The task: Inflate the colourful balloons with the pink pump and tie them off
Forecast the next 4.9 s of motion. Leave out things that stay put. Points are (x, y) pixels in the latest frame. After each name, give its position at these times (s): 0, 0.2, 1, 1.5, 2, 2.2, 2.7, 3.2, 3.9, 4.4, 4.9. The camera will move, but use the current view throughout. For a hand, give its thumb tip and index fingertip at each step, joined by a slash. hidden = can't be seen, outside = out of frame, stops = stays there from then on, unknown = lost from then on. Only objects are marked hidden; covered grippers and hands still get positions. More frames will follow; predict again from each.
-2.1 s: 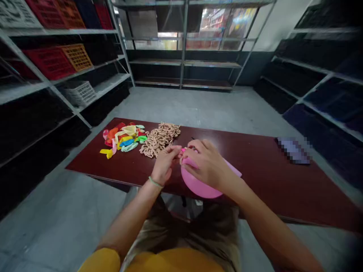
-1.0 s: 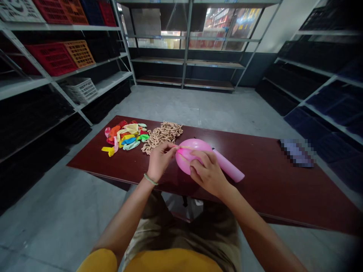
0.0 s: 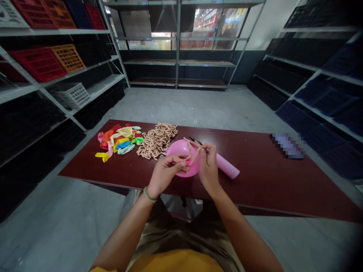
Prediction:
inflated pink balloon: (183, 158) (186, 157) (180, 163) (193, 169) (195, 173) (196, 170) (193, 167) (194, 175) (184, 161) (185, 165) (187, 160)
short piece of tan rope: (191, 155) (185, 152) (181, 162) (184, 160) (179, 160) (179, 157) (171, 163) (168, 160) (171, 165) (173, 166) (170, 162)
left hand: (187, 162)/(184, 165) (178, 156)/(177, 160) (184, 169)/(180, 170) (183, 167)/(182, 169) (181, 171)/(181, 168) (180, 167)/(178, 163) (178, 169)/(178, 170) (176, 167)/(175, 166) (176, 164)/(173, 164) (177, 167)/(173, 166) (173, 161)/(172, 160)
right hand: (202, 149)/(201, 148) (206, 153)/(205, 152) (191, 146)/(190, 147) (186, 143)/(185, 144) (174, 146)/(174, 150) (178, 141)/(177, 144) (180, 149)/(173, 148) unknown

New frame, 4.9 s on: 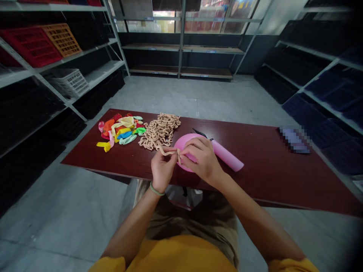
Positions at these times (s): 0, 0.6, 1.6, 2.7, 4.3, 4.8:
inflated pink balloon: (192, 152) (191, 152) (191, 151) (190, 136) (201, 104) hidden
short piece of tan rope: (174, 153) (175, 156) (175, 152) (166, 143) (195, 118) hidden
left hand: (177, 153)/(176, 151) (177, 154)/(177, 153) (178, 149)/(177, 147) (165, 142)/(164, 142) (121, 134)/(125, 134) (106, 145)/(106, 142)
right hand: (183, 154)/(183, 156) (182, 153)/(183, 154) (187, 155)/(187, 157) (193, 155)/(204, 137) (196, 110)/(212, 98) (133, 135)/(127, 130)

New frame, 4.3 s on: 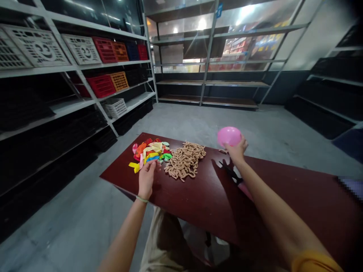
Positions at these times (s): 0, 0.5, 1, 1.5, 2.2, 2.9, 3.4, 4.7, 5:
yellow balloon: (135, 166) (132, 165) (135, 166) (144, 162) (221, 176) (209, 171) (215, 177) (190, 166) (188, 165)
pink hand pump: (244, 187) (244, 187) (244, 187) (244, 187) (244, 187) (244, 187) (244, 187) (229, 200) (229, 201)
left hand: (156, 161)/(158, 161) (139, 168)/(139, 165) (136, 171)/(135, 168) (141, 166)/(140, 166) (208, 169)/(209, 171) (213, 175)/(214, 174) (219, 180)/(217, 180) (188, 164)/(191, 163) (191, 164)/(193, 163)
right hand: (224, 143)/(241, 134) (162, 161)/(158, 156) (140, 167)/(138, 166) (152, 165)/(145, 155) (225, 180)/(222, 180) (219, 188)/(214, 185) (224, 185)/(220, 183) (238, 213)/(232, 191) (239, 214)/(232, 193)

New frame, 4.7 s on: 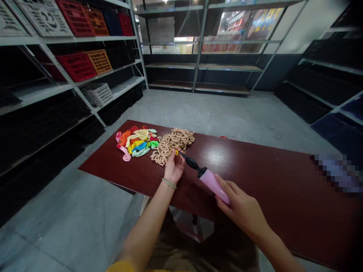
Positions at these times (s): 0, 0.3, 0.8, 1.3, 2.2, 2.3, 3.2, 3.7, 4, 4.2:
yellow balloon: (176, 153) (174, 152) (175, 153) (167, 147) (158, 151) (159, 152) (176, 155) (170, 144) (168, 138) (168, 138)
pink hand pump: (213, 184) (213, 185) (210, 186) (209, 190) (210, 195) (206, 190) (218, 201) (208, 192) (202, 191) (209, 203)
left hand: (174, 151)/(177, 149) (176, 150)/(178, 150) (182, 150)/(184, 151) (179, 146)/(182, 151) (174, 147)/(176, 152) (178, 148)/(180, 154) (186, 154)/(188, 162) (182, 151)/(187, 159) (177, 145)/(181, 152) (177, 144)/(179, 151)
right hand: (221, 195)/(216, 175) (222, 196)/(216, 177) (218, 195)/(214, 177) (217, 207)/(219, 184) (216, 209)/(217, 188) (212, 203)/(213, 182) (226, 216)/(227, 194) (213, 205)/(217, 184) (206, 207)/(210, 185) (214, 219)/(217, 195)

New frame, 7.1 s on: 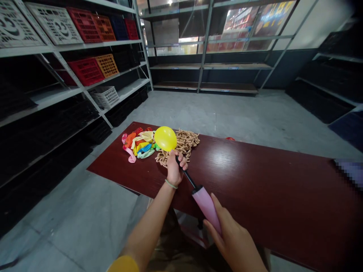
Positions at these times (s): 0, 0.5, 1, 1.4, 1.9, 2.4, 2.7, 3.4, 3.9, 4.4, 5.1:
yellow balloon: (166, 139) (165, 138) (162, 139) (163, 134) (162, 138) (162, 137) (162, 136) (158, 137) (166, 135) (161, 135) (162, 136)
pink hand pump: (206, 206) (203, 204) (191, 190) (201, 199) (203, 206) (193, 192) (202, 200) (216, 215) (203, 197) (207, 201) (201, 195)
right hand: (209, 219)/(211, 195) (207, 220)/(211, 195) (196, 203)/(200, 182) (205, 213)/(208, 189) (209, 221)/(212, 196) (197, 204)/(201, 183) (206, 213)/(209, 189) (220, 227)/(219, 199) (203, 209)/(206, 186) (208, 210)/(207, 188) (201, 203)/(203, 182)

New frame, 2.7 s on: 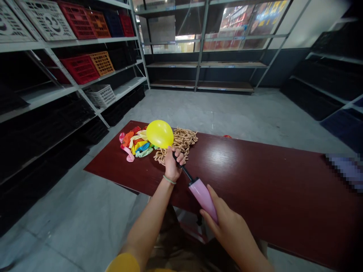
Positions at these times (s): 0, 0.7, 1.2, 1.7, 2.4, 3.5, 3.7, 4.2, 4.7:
yellow balloon: (160, 134) (156, 135) (164, 133) (160, 133) (161, 134) (174, 129) (185, 133) (191, 135) (208, 152)
pink hand pump: (201, 196) (215, 209) (202, 193) (206, 196) (200, 190) (258, 186) (256, 186) (270, 190) (270, 190)
left hand: (172, 145)/(175, 151) (168, 145)/(172, 151) (176, 147)/(179, 153) (173, 146)/(175, 152) (175, 147)/(178, 153) (186, 154)/(186, 162) (188, 158)/(188, 165) (191, 161)/(191, 171) (200, 175)/(196, 179)
right hand: (205, 209)/(208, 185) (218, 221)/(218, 195) (202, 205)/(205, 182) (206, 206)/(206, 184) (199, 199)/(202, 179) (257, 192)/(255, 176) (255, 192)/(254, 174) (246, 181)/(253, 163) (200, 170)/(191, 160)

